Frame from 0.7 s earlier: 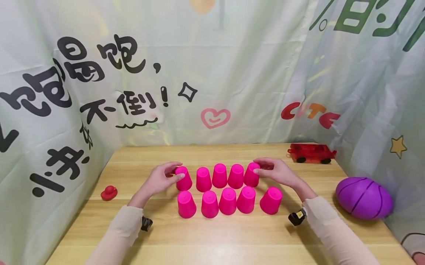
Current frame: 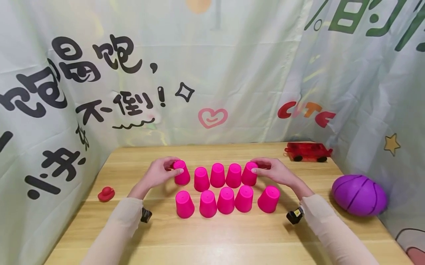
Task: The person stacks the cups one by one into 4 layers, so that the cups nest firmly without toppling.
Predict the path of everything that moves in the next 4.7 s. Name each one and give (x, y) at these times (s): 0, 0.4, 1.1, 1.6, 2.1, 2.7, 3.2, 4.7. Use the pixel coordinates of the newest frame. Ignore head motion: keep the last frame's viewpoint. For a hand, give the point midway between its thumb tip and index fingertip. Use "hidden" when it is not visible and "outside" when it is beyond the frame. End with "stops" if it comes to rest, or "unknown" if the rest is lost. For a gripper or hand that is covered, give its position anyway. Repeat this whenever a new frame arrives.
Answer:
pink plastic cup: (181, 172) (186, 156) (200, 144) (204, 148) stops
pink plastic cup: (250, 174) (250, 174) (250, 173) (249, 174) (249, 173) (249, 173) (250, 174) (234, 149)
left hand: (184, 167) (190, 151) (205, 137) (209, 142) (210, 144) (210, 144) (203, 145) (207, 174)
right hand: (256, 167) (255, 168) (255, 167) (256, 168) (255, 168) (255, 168) (255, 167) (237, 144)

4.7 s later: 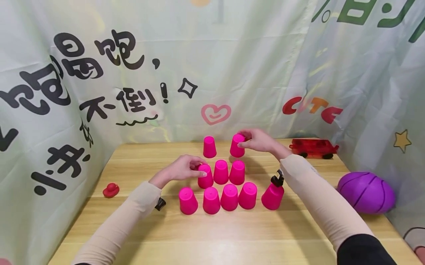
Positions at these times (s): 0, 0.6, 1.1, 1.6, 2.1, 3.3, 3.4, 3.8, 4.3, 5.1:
pink plastic cup: (238, 146) (228, 147) (225, 148) stops
pink plastic cup: (205, 176) (205, 176) (205, 176) (205, 176) (205, 176) (201, 172) (199, 171) (195, 160) (194, 152) (194, 148)
left hand: (210, 171) (210, 172) (210, 172) (210, 172) (210, 172) (205, 168) (203, 166) (199, 155) (198, 147) (199, 144)
right hand: (241, 141) (231, 142) (229, 144) (227, 143) (226, 143) (240, 157) (239, 160) (240, 166) stops

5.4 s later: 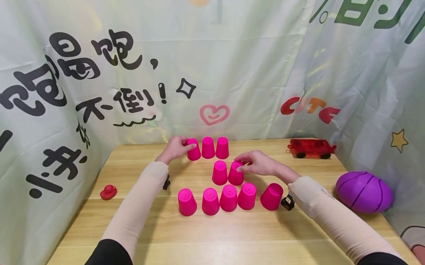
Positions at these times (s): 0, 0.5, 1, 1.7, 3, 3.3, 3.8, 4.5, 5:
pink plastic cup: (236, 173) (236, 173) (237, 174) (236, 173) (236, 173) (237, 173) (239, 160) (239, 150) (238, 150)
left hand: (198, 144) (195, 139) (191, 142) (210, 158) (225, 167) stops
right hand: (240, 167) (240, 167) (239, 167) (239, 167) (239, 167) (239, 168) (242, 155) (242, 144) (241, 144)

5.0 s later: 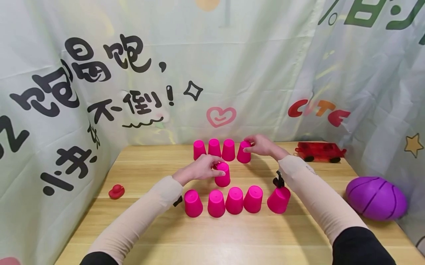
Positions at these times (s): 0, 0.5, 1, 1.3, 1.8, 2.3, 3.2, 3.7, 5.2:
pink plastic cup: (222, 174) (220, 165) (207, 146) (203, 139) (203, 136) stops
pink plastic cup: (278, 200) (278, 200) (278, 200) (278, 200) (278, 200) (278, 200) (279, 200) (279, 199) (254, 147)
left hand: (229, 171) (224, 160) (213, 142) (208, 134) (207, 130) (208, 129) (208, 127) (199, 125) (194, 186)
right hand: (247, 146) (251, 142) (258, 147) (266, 157) (275, 175) (281, 185) (284, 194) (283, 199) (256, 146)

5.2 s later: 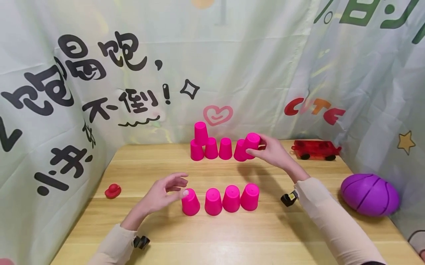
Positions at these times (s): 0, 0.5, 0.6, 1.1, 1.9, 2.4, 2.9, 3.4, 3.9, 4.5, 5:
pink plastic cup: (250, 146) (242, 137) (240, 137) (237, 135) stops
pink plastic cup: (190, 202) (190, 202) (190, 201) (191, 202) (190, 202) (191, 200) (192, 180) (201, 151) (212, 132) (216, 130) (218, 131)
left hand: (191, 185) (192, 196) (193, 197) (194, 199) (194, 200) (194, 196) (194, 177) (205, 147) (217, 126) (222, 123) (222, 125)
right hand: (252, 144) (244, 135) (243, 135) (239, 133) (239, 131) (239, 131) (240, 130) (251, 136) (249, 160) (253, 187) (252, 195)

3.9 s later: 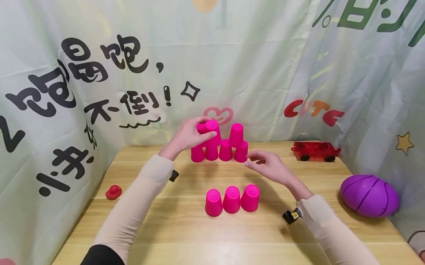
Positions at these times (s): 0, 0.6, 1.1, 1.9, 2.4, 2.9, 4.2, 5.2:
pink plastic cup: (250, 198) (250, 198) (250, 198) (250, 198) (250, 197) (249, 187) (234, 128) (231, 115)
left hand: (217, 128) (222, 124) (222, 126) (223, 127) (221, 126) (209, 126) (207, 195) (218, 205)
right hand: (249, 161) (253, 188) (252, 196) (251, 197) (253, 198) (251, 187) (236, 128) (232, 115)

